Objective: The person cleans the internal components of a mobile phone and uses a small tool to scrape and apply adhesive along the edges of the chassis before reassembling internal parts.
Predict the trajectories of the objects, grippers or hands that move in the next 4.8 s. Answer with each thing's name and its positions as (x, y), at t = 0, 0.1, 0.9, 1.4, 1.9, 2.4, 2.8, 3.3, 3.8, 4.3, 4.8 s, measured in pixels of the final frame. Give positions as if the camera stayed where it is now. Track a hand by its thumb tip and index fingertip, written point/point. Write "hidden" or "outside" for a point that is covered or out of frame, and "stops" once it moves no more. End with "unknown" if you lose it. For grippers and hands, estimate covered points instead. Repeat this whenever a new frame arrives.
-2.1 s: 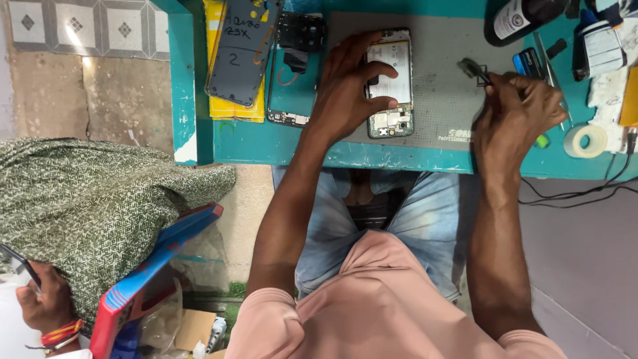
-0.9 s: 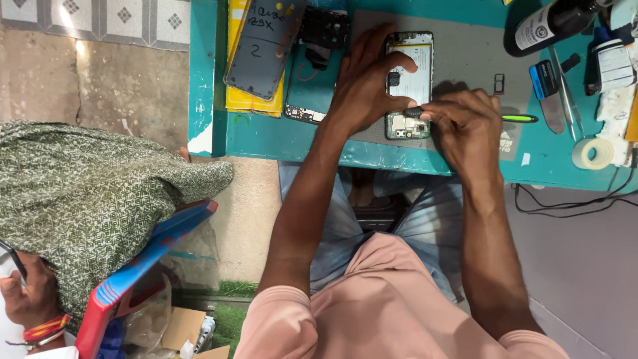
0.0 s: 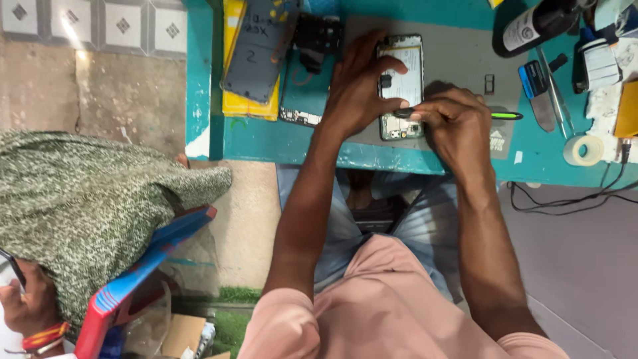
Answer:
green and black toothbrush: (459, 114) (455, 114) (501, 127) stops
dark bottle with white label: (535, 26) (535, 26) (535, 26) (494, 66) (475, 94) (467, 96) (466, 96) (465, 96) (465, 96) (516, 84) (539, 34)
right hand: (415, 107)/(416, 105) (412, 112)/(413, 109) (501, 80)/(562, 50) (480, 83)/(503, 43) (470, 120)/(459, 88) (464, 115)/(449, 91) (464, 114)/(448, 92) (465, 118)/(448, 93) (468, 117)/(449, 91) (481, 94)/(541, 64) (492, 50)/(549, 21)

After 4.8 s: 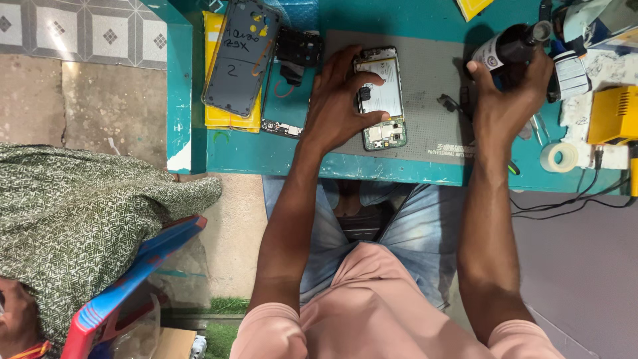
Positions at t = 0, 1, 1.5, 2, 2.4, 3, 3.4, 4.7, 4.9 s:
green and black toothbrush: (480, 135) (447, 132) (441, 112) (443, 112) (440, 110) (435, 114) (437, 112) (434, 105) (434, 103)
dark bottle with white label: (508, 50) (472, 61) stops
right hand: (466, 64)/(517, 38) (424, 128)/(407, 110) (400, 123)/(392, 118) (399, 120)/(396, 116) (397, 116)/(399, 104) (397, 122)/(397, 111) (394, 118)/(395, 110) (395, 118)/(396, 108) (401, 117)/(400, 108)

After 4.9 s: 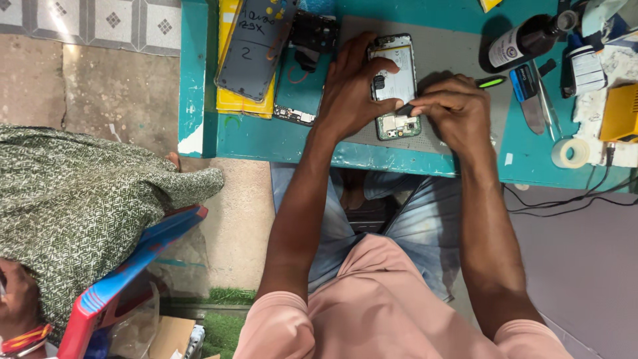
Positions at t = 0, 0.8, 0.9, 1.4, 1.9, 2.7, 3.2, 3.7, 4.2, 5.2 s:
green and black toothbrush: (451, 95) (462, 94) (461, 90) (457, 87) (458, 93) (460, 81) (455, 107) (453, 106) (502, 101) (490, 110)
dark bottle with white label: (522, 43) (522, 43) (522, 43) (522, 43) (522, 43) (522, 43) (522, 43) (522, 43) (522, 43) (448, 107)
right hand: (415, 109)/(415, 99) (417, 107)/(415, 95) (417, 105)/(414, 93) (414, 102)/(410, 90) (412, 105)/(413, 92) (418, 100)/(417, 90) (410, 112)/(410, 103) (404, 111)/(406, 101) (492, 86)/(505, 70) (446, 126)/(437, 96)

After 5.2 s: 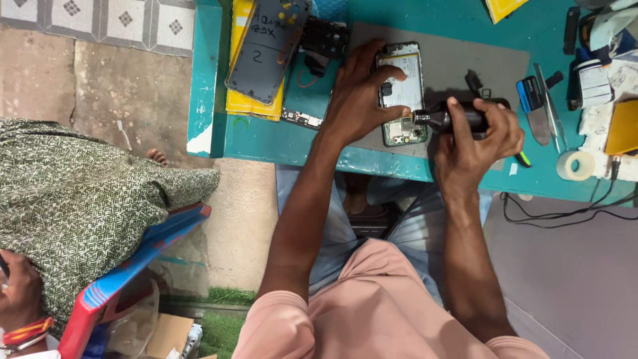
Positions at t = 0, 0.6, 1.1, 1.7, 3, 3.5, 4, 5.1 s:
green and black toothbrush: (499, 120) (499, 120) (499, 120) (499, 120) (499, 120) (499, 120) (498, 120) (449, 117)
dark bottle with white label: (463, 117) (464, 115) (461, 116) (460, 117) (553, 92) (551, 38) (544, 43) (544, 43)
right hand: (454, 133)/(448, 103) (447, 129)/(437, 107) (447, 132)/(434, 111) (444, 132)/(434, 110) (518, 92)/(563, 84) (515, 72)/(604, 43) (483, 117)/(487, 110) (427, 119)/(421, 114)

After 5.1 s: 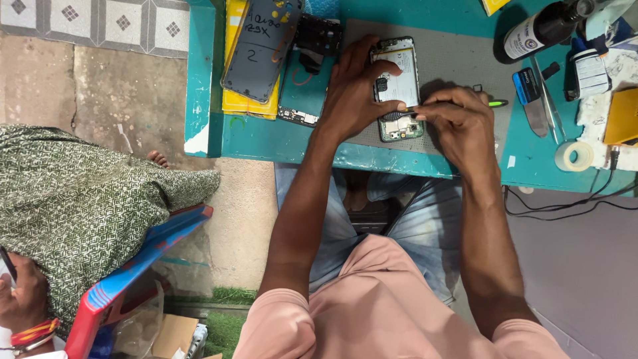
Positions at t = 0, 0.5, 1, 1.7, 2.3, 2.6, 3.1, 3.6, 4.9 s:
green and black toothbrush: (446, 110) (448, 110) (454, 109) (443, 117) (454, 112) (454, 113) (457, 113) (458, 111) (463, 104)
right hand: (425, 114)/(418, 109) (423, 112)/(419, 104) (432, 112)/(424, 105) (426, 120)/(418, 118) (433, 115)/(423, 111) (433, 114)/(423, 110) (441, 115)/(425, 109) (439, 114)/(431, 109) (442, 104)/(434, 100)

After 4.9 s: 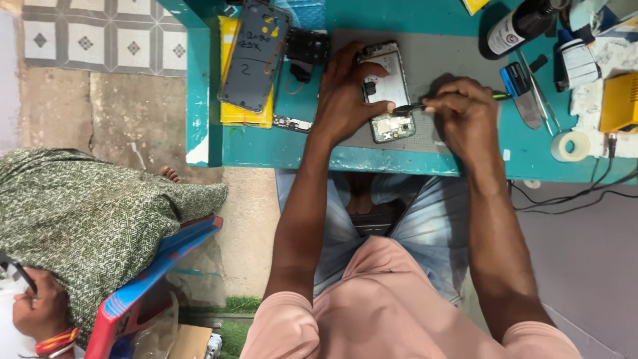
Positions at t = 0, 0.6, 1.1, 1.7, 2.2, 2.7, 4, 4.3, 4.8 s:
opened phone chassis with white battery: (386, 92) (393, 102) (408, 109) (412, 124) (401, 121) (398, 119) stops
green and black toothbrush: (453, 102) (482, 96) stops
left hand: (389, 111)/(380, 74) (383, 106)/(357, 90) (401, 126)/(377, 99) (377, 127)/(374, 126) (376, 123)/(374, 101) stops
right hand: (432, 103)/(424, 100) (452, 118)/(477, 84) (424, 135)/(466, 99) (391, 162)/(440, 103) (401, 156)/(407, 97) (391, 151)/(396, 109) (381, 139)/(398, 116) (384, 138)/(398, 115) (393, 140)/(395, 112)

